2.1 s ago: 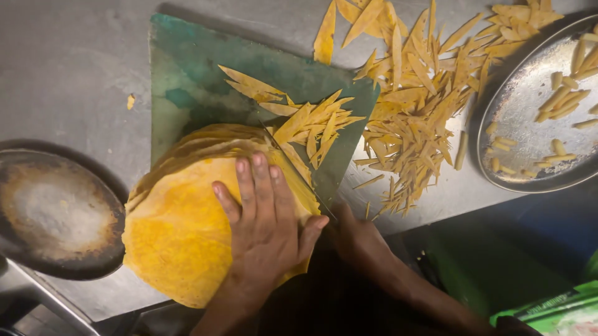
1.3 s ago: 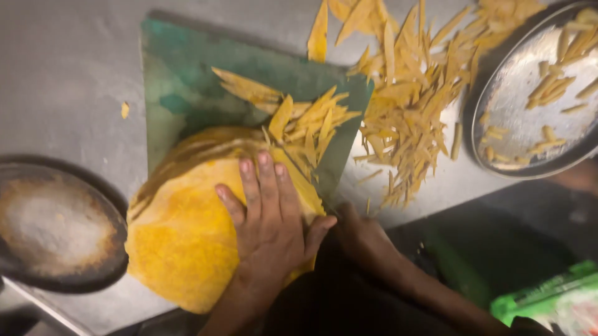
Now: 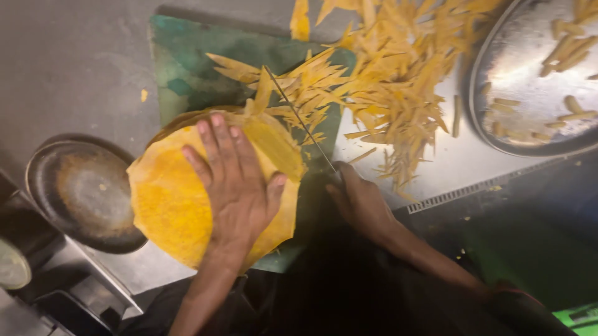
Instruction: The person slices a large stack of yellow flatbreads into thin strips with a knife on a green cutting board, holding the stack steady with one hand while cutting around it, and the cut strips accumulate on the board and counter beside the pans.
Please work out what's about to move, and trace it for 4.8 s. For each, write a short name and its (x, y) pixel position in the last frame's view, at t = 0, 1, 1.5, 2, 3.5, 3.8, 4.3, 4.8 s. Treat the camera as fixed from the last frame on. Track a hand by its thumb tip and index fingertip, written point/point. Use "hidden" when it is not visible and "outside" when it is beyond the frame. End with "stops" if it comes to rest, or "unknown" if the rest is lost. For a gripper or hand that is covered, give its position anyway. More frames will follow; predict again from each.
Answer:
kitchen knife: (308, 133) (278, 143) (286, 146) (290, 149) (376, 154) (318, 146) (296, 148) (297, 153)
stack of yellow flatbreads: (215, 190) (209, 158) (211, 160) (205, 170) (221, 189) (243, 190) (228, 179) (219, 162)
left hand: (284, 172)/(233, 128) (282, 163)/(231, 118) (282, 160)/(231, 116) (283, 159)/(236, 116) (291, 168)/(236, 123) (295, 171)/(245, 128) (294, 163)/(243, 119) (292, 156)/(241, 110)
right hand: (327, 190)/(333, 165) (311, 183)/(316, 166) (307, 179)/(315, 168) (313, 181)/(312, 161) (378, 208)/(391, 193) (344, 206)/(349, 181) (320, 192)/(330, 183) (337, 196)/(335, 185)

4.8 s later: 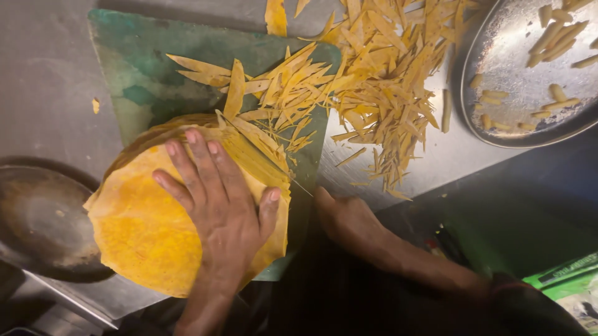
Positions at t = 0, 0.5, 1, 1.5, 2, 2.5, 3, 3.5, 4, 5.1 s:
kitchen knife: (277, 168) (268, 158) (265, 149) (277, 156) (271, 150) (287, 171) (295, 182) (284, 165) (305, 188) (307, 172)
stack of yellow flatbreads: (189, 208) (179, 207) (172, 201) (169, 197) (167, 201) (179, 217) (204, 225) (211, 210) (220, 224) (222, 220)
left hand: (272, 187)/(208, 144) (271, 181)/(207, 139) (268, 176)/(203, 134) (267, 177)/(202, 133) (266, 174)/(203, 129) (272, 175)/(202, 130) (277, 184)/(208, 140) (278, 181)/(209, 139) (284, 192)/(217, 149) (285, 190)/(215, 148)
right hand: (323, 210)/(320, 200) (305, 195)/(304, 181) (304, 191)/(302, 175) (313, 198)/(313, 182) (314, 198)/(315, 188) (332, 214)/(332, 205) (341, 222)/(335, 206) (340, 216)/(334, 201) (352, 232)/(347, 218) (356, 221)/(353, 205)

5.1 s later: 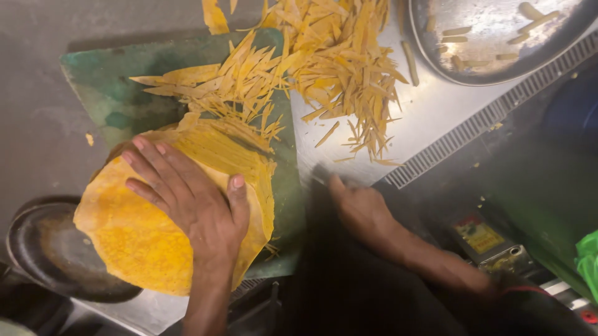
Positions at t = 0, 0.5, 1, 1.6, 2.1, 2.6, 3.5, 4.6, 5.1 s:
kitchen knife: (285, 159) (287, 162) (303, 149) (217, 162) (210, 144) (222, 142) (218, 139) (245, 155) (249, 152)
stack of yellow flatbreads: (176, 208) (173, 200) (183, 203) (160, 216) (151, 195) (132, 183) (133, 187) (130, 188) (133, 191)
pile of cut flatbread strips: (235, 86) (244, 52) (268, 33) (251, 24) stops
left hand: (235, 172)/(156, 144) (238, 172)/(156, 141) (238, 176)/(159, 147) (240, 186)/(225, 180) (240, 174)/(225, 158) (233, 167)/(218, 154) (226, 166)/(211, 152) stops
right hand: (344, 197)/(337, 182) (325, 193)/(334, 182) (336, 184)/(333, 160) (276, 212)/(274, 184) (282, 209)/(275, 183) (278, 201)/(279, 185) (272, 193)/(273, 176) (280, 197)/(283, 184) (288, 202)/(288, 183)

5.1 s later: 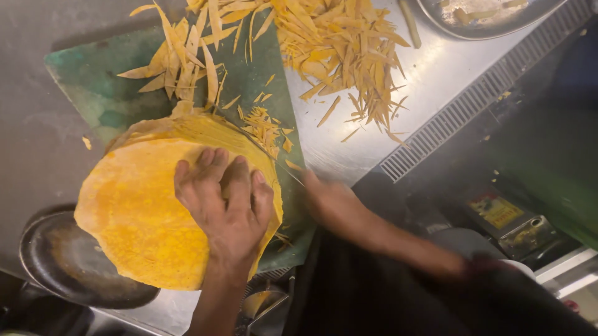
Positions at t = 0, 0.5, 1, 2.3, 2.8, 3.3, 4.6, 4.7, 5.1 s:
kitchen knife: (271, 156) (282, 165) (336, 142) (230, 134) (273, 64) (265, 95) (274, 147) (288, 107) (198, 217)
stack of yellow flatbreads: (178, 203) (185, 212) (192, 224) (200, 230) (189, 225) (189, 225) (202, 234) (201, 242) (190, 252)
green cutting board: (192, 151) (192, 151) (192, 151) (223, 170) (210, 171) (216, 182) stops
pile of cut flatbread strips: (267, 34) (267, 34) (267, 34) (267, 34) (246, 53) (261, 54) (291, 85) (289, 70) (291, 12)
left hand: (255, 173)/(242, 161) (258, 175)/(246, 163) (262, 185)/(249, 173) (291, 270)/(299, 261) (270, 298)/(273, 296) (238, 309)/(232, 322) (209, 218)/(134, 233) (207, 231)/(139, 247) (218, 237)/(177, 240)
right hand: (312, 201)/(311, 183) (333, 208)/(328, 190) (365, 187)/(359, 167) (286, 152)/(296, 137) (314, 100)/(316, 91) (318, 122)/(323, 112) (316, 159)/(317, 149) (321, 142)/(320, 132) (259, 223)/(237, 204)

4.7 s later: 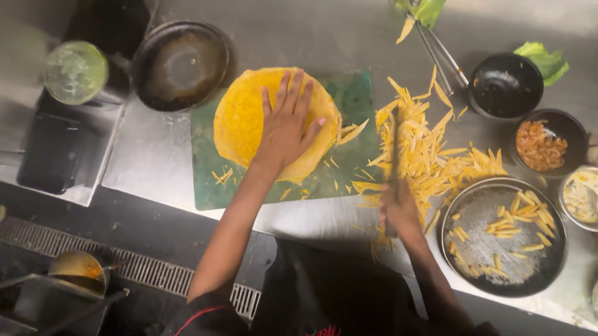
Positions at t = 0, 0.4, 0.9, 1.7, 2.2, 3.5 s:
kitchen knife: (395, 159) (324, 116) (312, 99) (315, 100) (320, 111) hidden
stack of yellow flatbreads: (277, 123) (266, 116) (264, 118) (268, 106) (269, 103) (298, 102)
left hand: (325, 122)/(305, 81) (320, 129)/(315, 103) (320, 128)/(313, 95) (330, 113)/(318, 78) (334, 110)/(321, 72) (341, 144)/(335, 77)
right hand: (379, 187)/(380, 186) (330, 156)/(341, 139) (322, 150)/(334, 139) (331, 152)/(342, 141) (335, 152)/(344, 142) (335, 173)/(335, 161)

